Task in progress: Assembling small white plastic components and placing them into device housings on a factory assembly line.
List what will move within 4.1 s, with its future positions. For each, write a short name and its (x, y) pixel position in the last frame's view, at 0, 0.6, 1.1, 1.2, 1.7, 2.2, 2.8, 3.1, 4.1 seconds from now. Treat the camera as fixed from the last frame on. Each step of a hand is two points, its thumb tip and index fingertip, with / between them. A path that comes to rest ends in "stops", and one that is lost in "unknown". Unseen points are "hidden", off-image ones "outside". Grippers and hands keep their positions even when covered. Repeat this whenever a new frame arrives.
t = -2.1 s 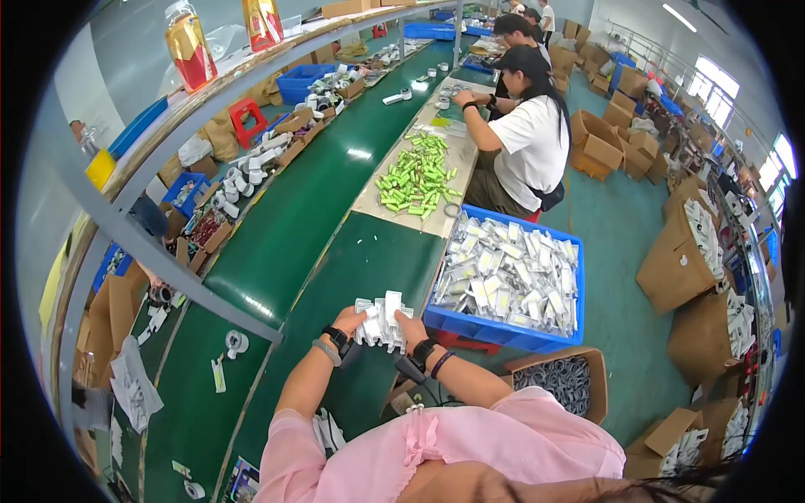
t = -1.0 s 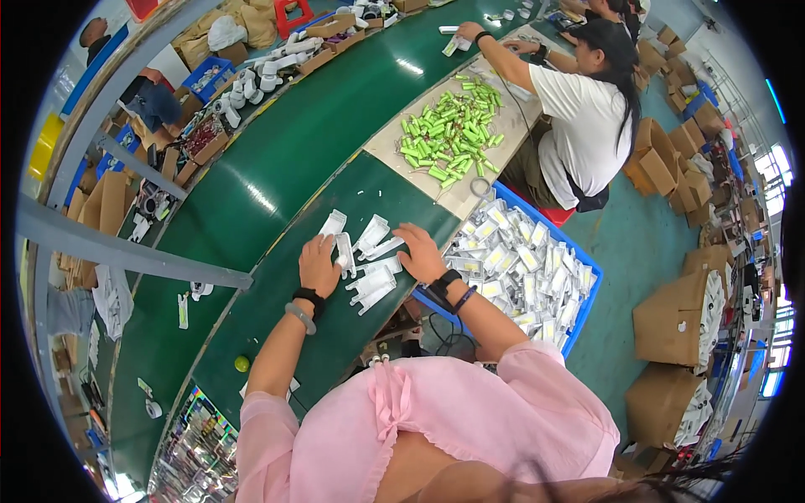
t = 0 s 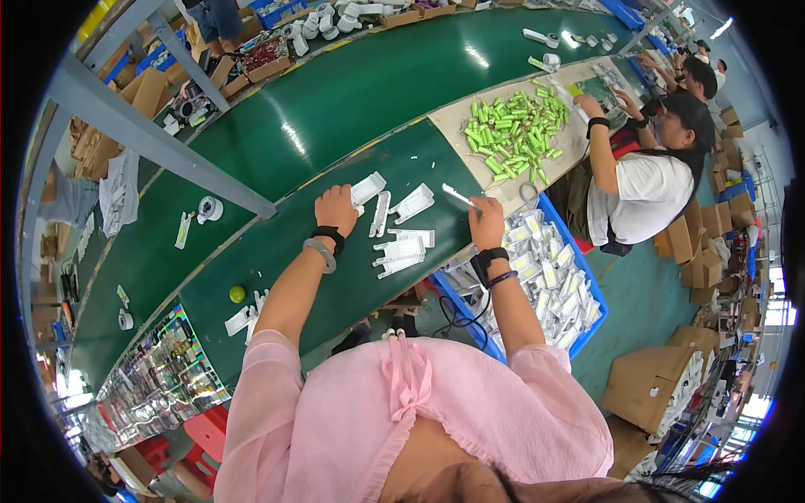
white plastic housing: (366, 190) (335, 213) (316, 265) (313, 273) (320, 222) (333, 217) stops
white plastic housing: hidden (376, 223) (344, 271) (343, 269) (336, 260) (328, 261) (314, 271) stops
small white glue bottle: hidden (325, 232) (312, 282) (306, 289) (332, 295) (358, 300) hidden hidden hidden
left hand: (351, 208)/(347, 190) (318, 231)/(317, 210) (309, 281)/(303, 259) (306, 289)/(300, 266) (297, 305)/(303, 282) (351, 298)/(357, 272) (377, 255)/(385, 236) (370, 256)/(373, 243) (388, 264)/(403, 250)
right hand: (469, 209)/(469, 201) (382, 220)/(370, 203) (338, 269)/(327, 250) (334, 273)/(324, 256) (340, 233)/(338, 220) (372, 241)/(363, 225) (410, 212)/(408, 207) (418, 212)/(422, 207) (456, 188)/(457, 185)

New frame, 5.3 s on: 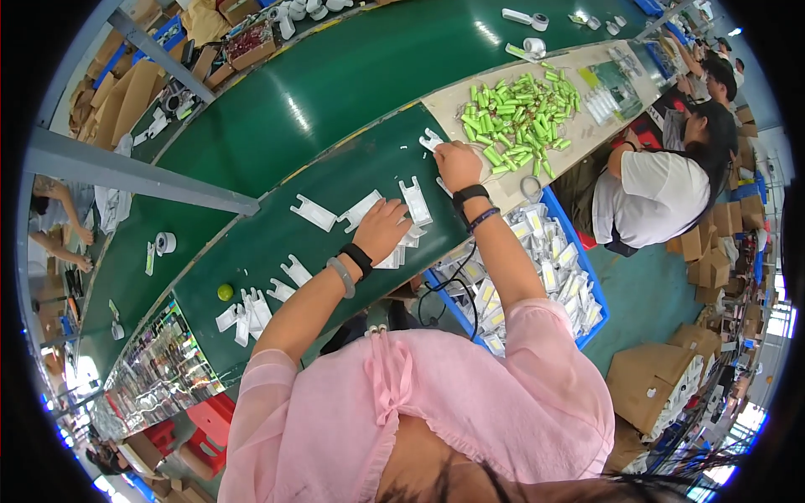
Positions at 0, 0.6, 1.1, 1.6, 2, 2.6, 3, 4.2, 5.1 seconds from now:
white plastic housing: hidden (399, 194) (388, 159) stops
white plastic housing: (433, 142) (441, 156) (450, 157) stops
white plastic housing: hidden hidden (448, 183) (448, 201) (443, 201) (412, 213) stops
white plastic housing: (415, 201) (415, 201) (415, 201) (416, 208) (418, 220) (396, 235) (397, 222) stops
white plastic housing: (398, 234) (398, 234) (398, 234) (387, 240) (378, 245) (366, 252) (352, 250) (360, 249) (378, 259)
white plastic housing: (390, 258) (390, 258) (390, 258) (390, 258) (374, 259) (352, 260) hidden (333, 263) hidden
left hand: (399, 230)/(408, 222) (393, 209)/(406, 194) (378, 171)/(387, 156) (410, 233)/(420, 218) (400, 246)/(413, 236) (381, 288)/(396, 265) (375, 284)/(385, 263) (362, 287)/(373, 269) (373, 264)/(380, 234)
right hand: (437, 155)/(441, 151) (448, 168)/(451, 151) (445, 193)/(459, 181) (442, 215)/(456, 202) (436, 213)/(449, 196) (419, 242)/(420, 227) (419, 238)/(418, 223) (386, 263)/(378, 255) (424, 225)/(422, 210)

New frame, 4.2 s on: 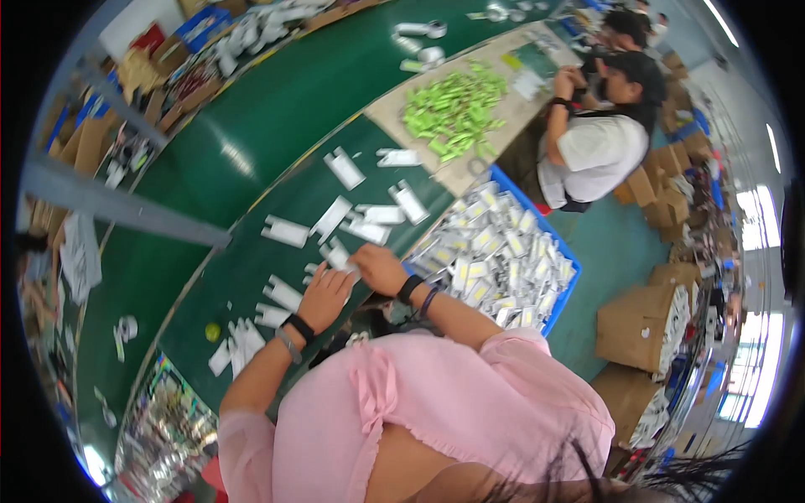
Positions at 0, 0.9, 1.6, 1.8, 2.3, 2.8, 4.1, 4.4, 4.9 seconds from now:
white plastic housing: (407, 201) (407, 201) (407, 201) (407, 201) (420, 182) (421, 180) (415, 179) stops
white plastic housing: (381, 214) (373, 217) (384, 205) (396, 202) (405, 198) (416, 193) (410, 200) stops
white plastic housing: (367, 230) (367, 230) (365, 215) (371, 215) (380, 194) (393, 199) stops
white plastic housing: (331, 219) (331, 219) (339, 205) (345, 210) (350, 213) (379, 229) (370, 223) stops
white plastic housing: (337, 257) (356, 262) (352, 254) stops
white plastic housing: (316, 274) hidden (334, 279) stops
left hand: (346, 295)/(353, 275) (351, 271)/(351, 241) (334, 216)/(334, 200) (337, 217)/(342, 199) (343, 217)/(349, 203) (377, 217)/(385, 202) (334, 287)/(339, 263) (342, 287)/(349, 263) (334, 297)/(341, 271)
right hand: (363, 268)/(353, 262) (390, 225)/(385, 211) (379, 232)/(379, 218) (395, 227)/(394, 214) (397, 209)/(405, 200) (429, 204)/(433, 187) (429, 178)/(433, 175) (414, 187)/(420, 186) (448, 163)/(457, 158)

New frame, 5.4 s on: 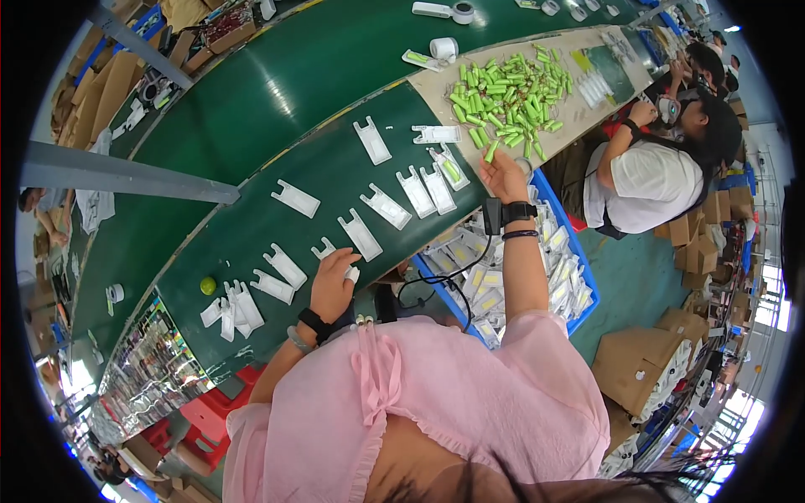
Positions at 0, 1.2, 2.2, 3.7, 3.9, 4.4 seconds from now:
green battery with wires: (491, 151) (439, 188) stops
green battery with wires: hidden hidden (473, 135) (420, 194) stops
left hand: (346, 278)/(357, 257) (354, 287)/(364, 270) (344, 294)/(355, 275) unknown
right hand: (497, 152)/(489, 148) (440, 195)/(445, 191) (473, 140)/(477, 139) (419, 204)/(429, 197) (418, 205)/(428, 197) (442, 177)/(450, 178)

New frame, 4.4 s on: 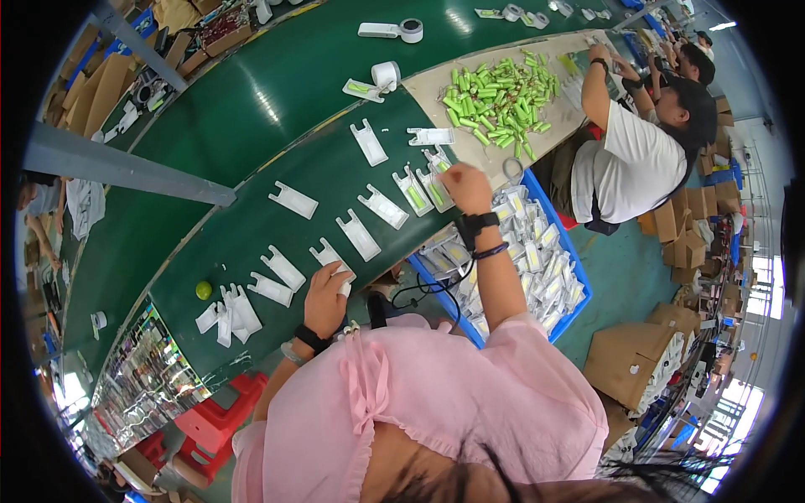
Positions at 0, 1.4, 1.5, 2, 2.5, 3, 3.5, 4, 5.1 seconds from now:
white plastic housing: (384, 207) (384, 207) (384, 207) (384, 207) (384, 207) (383, 204) (398, 188) stops
small white glue bottle: (345, 288) (366, 253) (368, 258) (366, 259) (356, 267) (344, 280) (342, 280) (339, 284) (343, 271)
green battery with wires: hidden (401, 220) (388, 244) (385, 255) (393, 213) (388, 208) (398, 192) stops
green battery with wires: hidden (488, 164) (488, 164) (488, 164) (488, 164) (488, 164) (488, 164) (482, 167) (353, 277)
left hand: (339, 293)/(350, 275) (365, 253)/(369, 230) (366, 259)/(371, 236) (365, 260)/(373, 245) (351, 268)/(358, 249) (340, 283)/(349, 268) (340, 282)/(347, 271) (338, 287)/(345, 274) (342, 273)/(349, 258)
right hand: (439, 178)/(447, 179) (400, 227)/(401, 214) (387, 245)/(387, 232) (385, 267)/(385, 255) (399, 222)/(404, 214) (393, 216)/(399, 210) (410, 208)/(419, 194) (487, 173)/(486, 167) (363, 281)/(359, 273)

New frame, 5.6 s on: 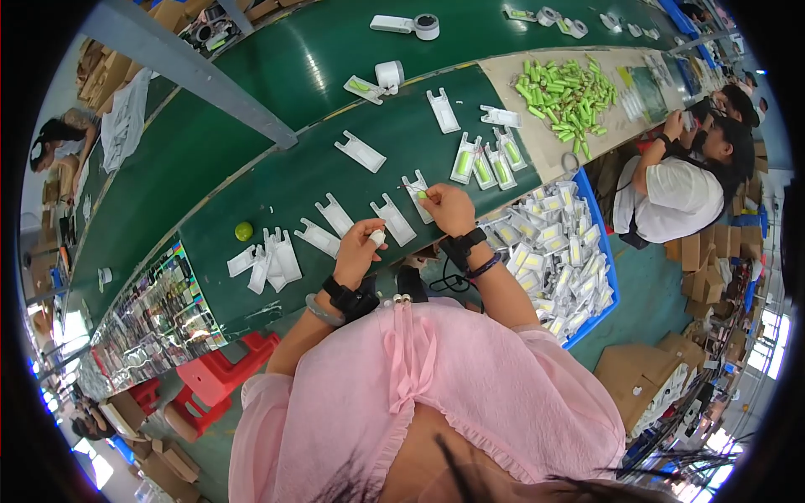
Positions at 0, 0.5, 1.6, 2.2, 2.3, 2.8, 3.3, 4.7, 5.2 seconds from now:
white plastic housing: (511, 148) (511, 148) (511, 148) (511, 148) (511, 148) (511, 148) (511, 148) (511, 148) (495, 140)
white plastic housing: (501, 167) (501, 167) (501, 167) (501, 167) (501, 167) (501, 167) (501, 167) (501, 167) (484, 155)
white plastic housing: (465, 160) (465, 160) (465, 160) (465, 160) (465, 160) (465, 160) (465, 160) (465, 160) (468, 137)
white plastic housing: (419, 196) (421, 198) (419, 194) (419, 194) (419, 194) (419, 194) (419, 194) (439, 189) (448, 164)
white plastic housing: (394, 220) (394, 220) (394, 220) (394, 220) (394, 220) (394, 220) (394, 220) (394, 220) (428, 162)
small white glue bottle: (376, 238) (368, 238) (368, 248) (397, 240) (400, 243) (321, 262) (326, 270) (398, 226) hidden
green battery with wires: (464, 162) (464, 162) (464, 162) (464, 162) (464, 162) (464, 162) (464, 162) (464, 162) (467, 141)
green battery with wires: (421, 195) (423, 203) (421, 201) (421, 201) (421, 201) (421, 201) (421, 201) (440, 191) (450, 166)
green battery with wires: hidden hidden (521, 136) (474, 168) (466, 174) (423, 205) (401, 219) (423, 205) (424, 165)
left hand: (379, 234)/(382, 223) (368, 238)/(375, 225) (367, 249)/(374, 237) (399, 241)/(397, 229) (401, 244)/(398, 234) (319, 269)/(320, 248) (323, 273)/(327, 256) (399, 222)/(403, 215) (431, 168)/(424, 165)
right hand: (421, 201)/(428, 199) (430, 195)/(443, 184) (525, 136)/(523, 128) (408, 237)/(404, 231) (412, 243)/(410, 236) (423, 211)/(428, 205) (401, 227)/(409, 218) (449, 207)/(461, 195) (471, 161)/(507, 140)

